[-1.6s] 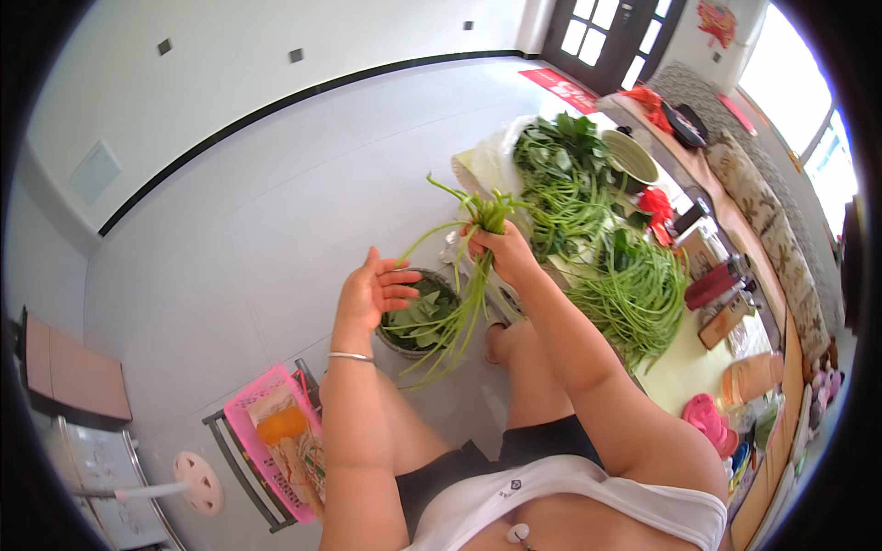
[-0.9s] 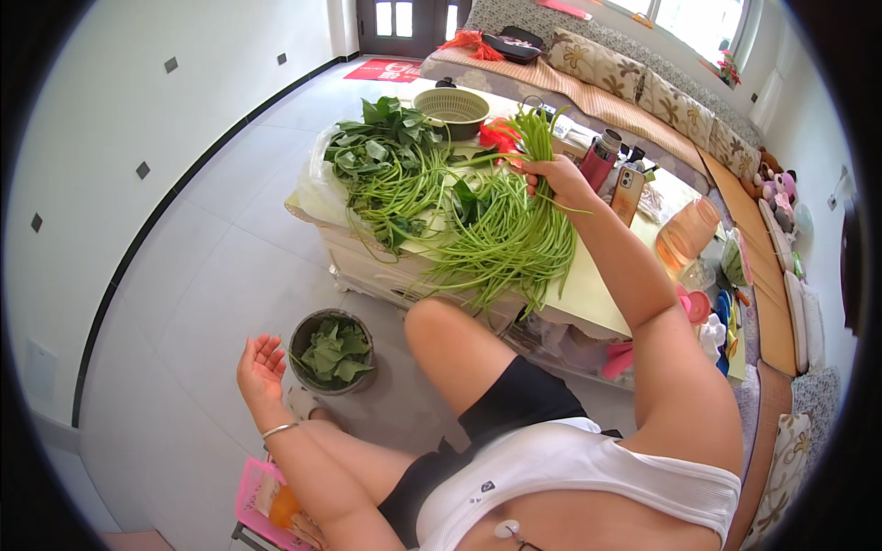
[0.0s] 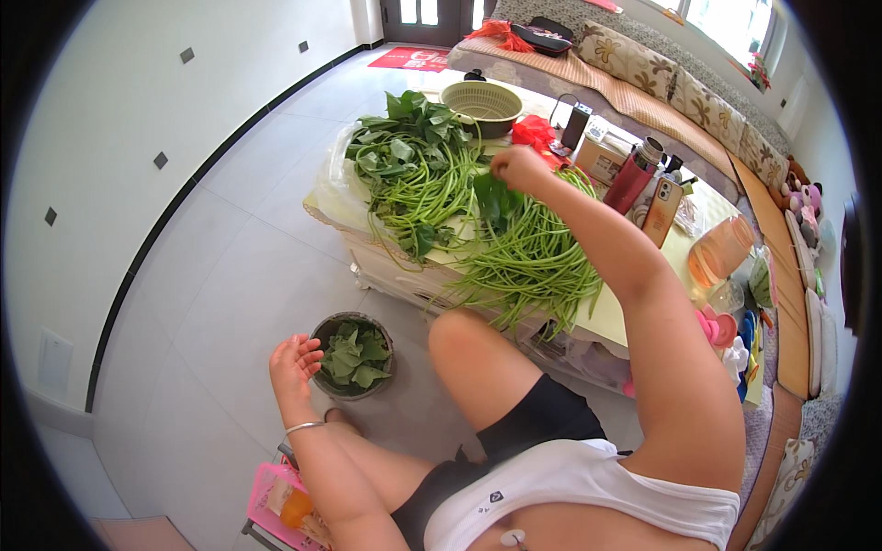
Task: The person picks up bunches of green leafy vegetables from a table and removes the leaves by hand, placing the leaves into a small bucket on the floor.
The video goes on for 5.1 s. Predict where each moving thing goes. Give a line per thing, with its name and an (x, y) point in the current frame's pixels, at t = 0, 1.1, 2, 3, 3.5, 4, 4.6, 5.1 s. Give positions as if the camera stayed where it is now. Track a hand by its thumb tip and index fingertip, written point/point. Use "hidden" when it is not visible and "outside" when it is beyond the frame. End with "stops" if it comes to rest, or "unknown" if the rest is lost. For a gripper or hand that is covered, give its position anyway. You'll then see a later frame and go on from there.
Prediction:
bunch of leafy green stalks: (438, 186) (419, 180) (418, 188) (424, 99) (452, 41) (430, 180) (429, 189) (444, 120)
left hand: (291, 335)/(303, 338) (311, 330)/(316, 335) unknown
right hand: (501, 173)/(493, 170) (454, 181)/(443, 178) (446, 203)/(437, 191) (425, 74)/(419, 66) outside (463, 184)/(450, 182) (462, 214)/(450, 202) (454, 102)/(449, 96)

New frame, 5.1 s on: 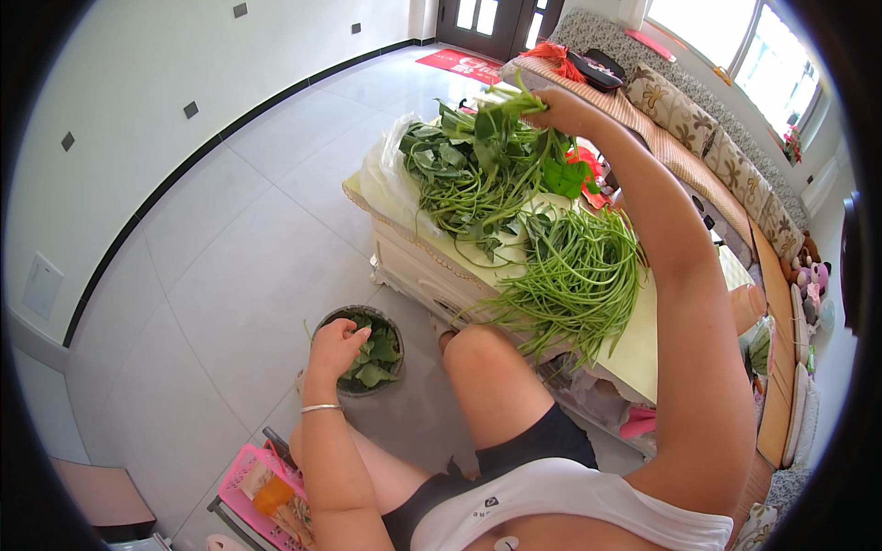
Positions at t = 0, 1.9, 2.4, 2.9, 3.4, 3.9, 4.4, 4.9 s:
bunch of leafy green stalks: (517, 135) (534, 22) (494, 56) (437, 110) (368, 190) (373, 272) (356, 312) (346, 310)
left hand: (366, 331)/(355, 329) (397, 326)/(383, 321) (416, 336)/(412, 322) (347, 334)/(396, 279) (275, 310)/(307, 292) (247, 322)/(252, 314) (318, 330)/(321, 317) (341, 330)/(322, 308)

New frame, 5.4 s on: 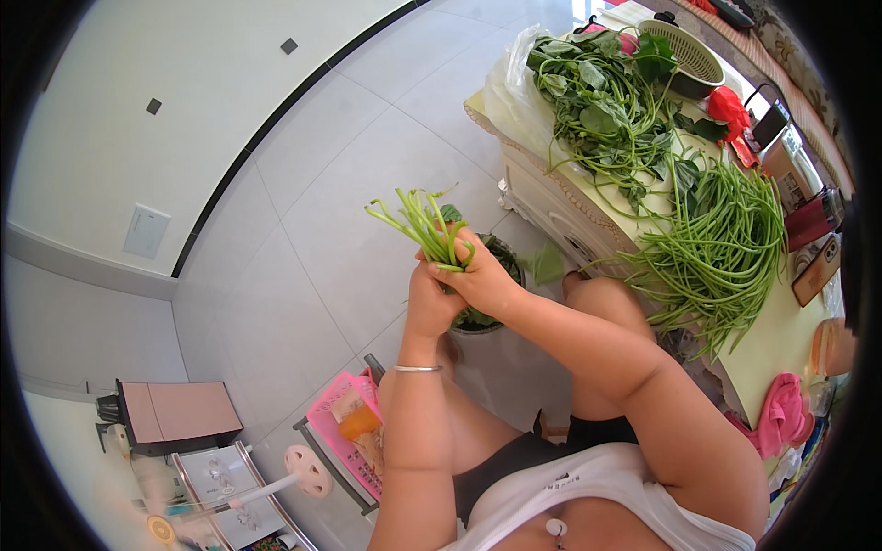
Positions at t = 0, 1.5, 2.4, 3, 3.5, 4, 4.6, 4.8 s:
bunch of leafy green stalks: (441, 248) (417, 282) (429, 292) (412, 303) (397, 310) (394, 305) (401, 289) (405, 291)
left hand: (469, 279)/(465, 253) (387, 262)/(405, 276) (417, 270)/(416, 278) (363, 270)/(370, 276) (353, 289)/(358, 278) (348, 289)/(352, 277) (376, 271)/(383, 268) (379, 268)/(386, 269)
right hand: (435, 269)/(426, 246) (476, 262)/(471, 268) (476, 192)/(472, 199) (476, 260)/(474, 257) (427, 284)/(421, 281) (457, 244)/(452, 235) (428, 267)/(423, 264) (426, 267)/(423, 267)

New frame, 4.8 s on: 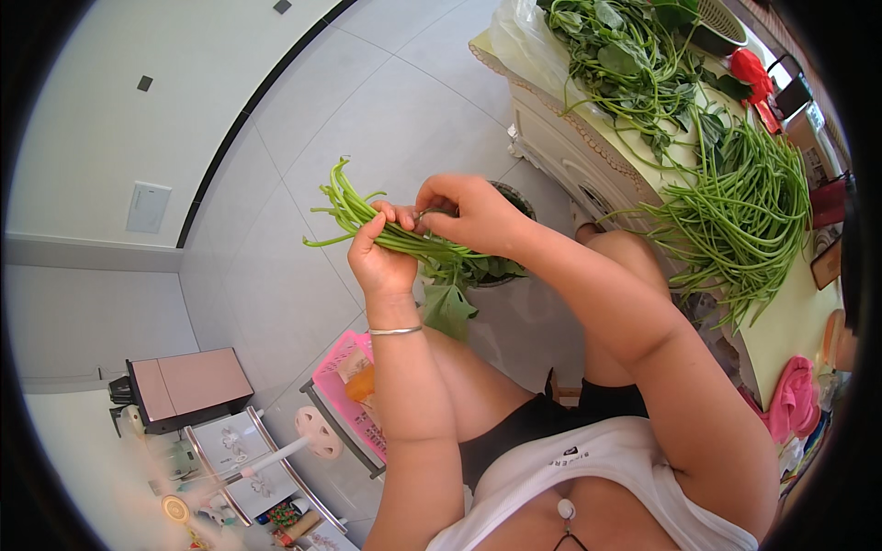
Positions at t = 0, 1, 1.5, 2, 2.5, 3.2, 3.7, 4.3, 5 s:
bunch of leafy green stalks: (407, 241) (412, 251) (423, 256) (423, 258) (427, 258) (426, 256) (424, 256) (404, 250) (405, 267)
left hand: (378, 218)/(385, 218) (365, 217)/(370, 235) (358, 216)/(367, 234) (354, 218)/(367, 236) (402, 209)/(412, 221) (384, 210)/(394, 214) (360, 221)/(374, 231) (360, 216)/(374, 221) (343, 229)/(354, 232)
right hand: (429, 215)/(426, 214) (444, 213)/(444, 204) (530, 102)/(522, 107) (465, 167)/(467, 162) (478, 127)/(472, 134) (486, 113)/(496, 152) (494, 126)/(514, 157) (473, 258)/(486, 263) (495, 151)/(488, 150)

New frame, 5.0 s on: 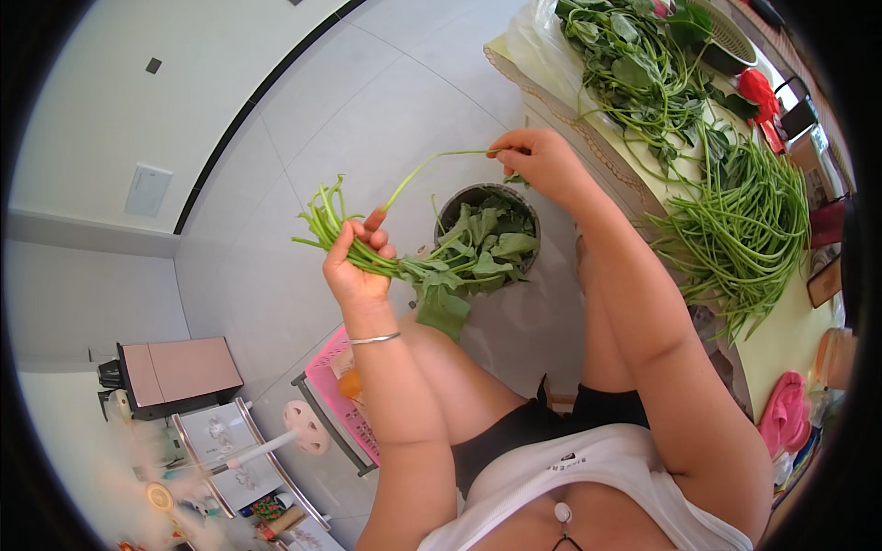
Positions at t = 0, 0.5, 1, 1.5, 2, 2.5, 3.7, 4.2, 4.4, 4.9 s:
bunch of leafy green stalks: (407, 264) (402, 292) (382, 277) (406, 260) (407, 277) (400, 283) (398, 300) (392, 306) (378, 305) (386, 284)
left hand: (346, 223)/(358, 227) (309, 258)/(322, 269) (321, 246)/(331, 251) (377, 212)/(390, 226) (330, 237)/(345, 254) (320, 244)/(336, 260) (308, 268)/(322, 283) (315, 274)/(330, 289) (320, 270)/(333, 284) (347, 239)/(356, 245)
right hand: (503, 154)/(496, 153) (496, 197)/(492, 199) (445, 223)/(444, 220) (435, 244)/(432, 242) (472, 213)/(462, 212) (452, 262)/(441, 259) (477, 227)/(458, 224) (461, 240)/(448, 237) (448, 258)/(441, 251) (431, 193)/(426, 187)

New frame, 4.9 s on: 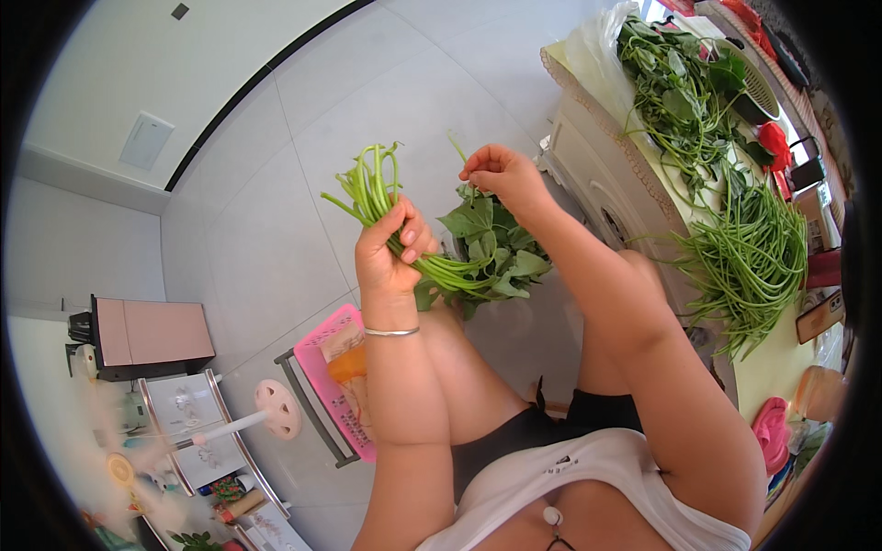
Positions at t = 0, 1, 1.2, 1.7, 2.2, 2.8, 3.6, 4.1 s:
bunch of leafy green stalks: (427, 259) (454, 238) (457, 238) (439, 248) (415, 263) (426, 266) (416, 276) (419, 278)
left hand: (393, 204)/(401, 213) (398, 180)/(407, 185) (417, 179)/(426, 184) (371, 196)/(383, 198) (326, 220)/(331, 221) (337, 221)/(344, 226) (318, 236)/(324, 240) (347, 226)/(357, 229)
right hand: (474, 177)/(469, 171) (511, 200)/(504, 203) (504, 178)/(496, 184) (508, 208)/(496, 204) (496, 211)/(489, 207) (526, 172)/(518, 175) (477, 206)/(471, 209) (526, 148)/(525, 144)

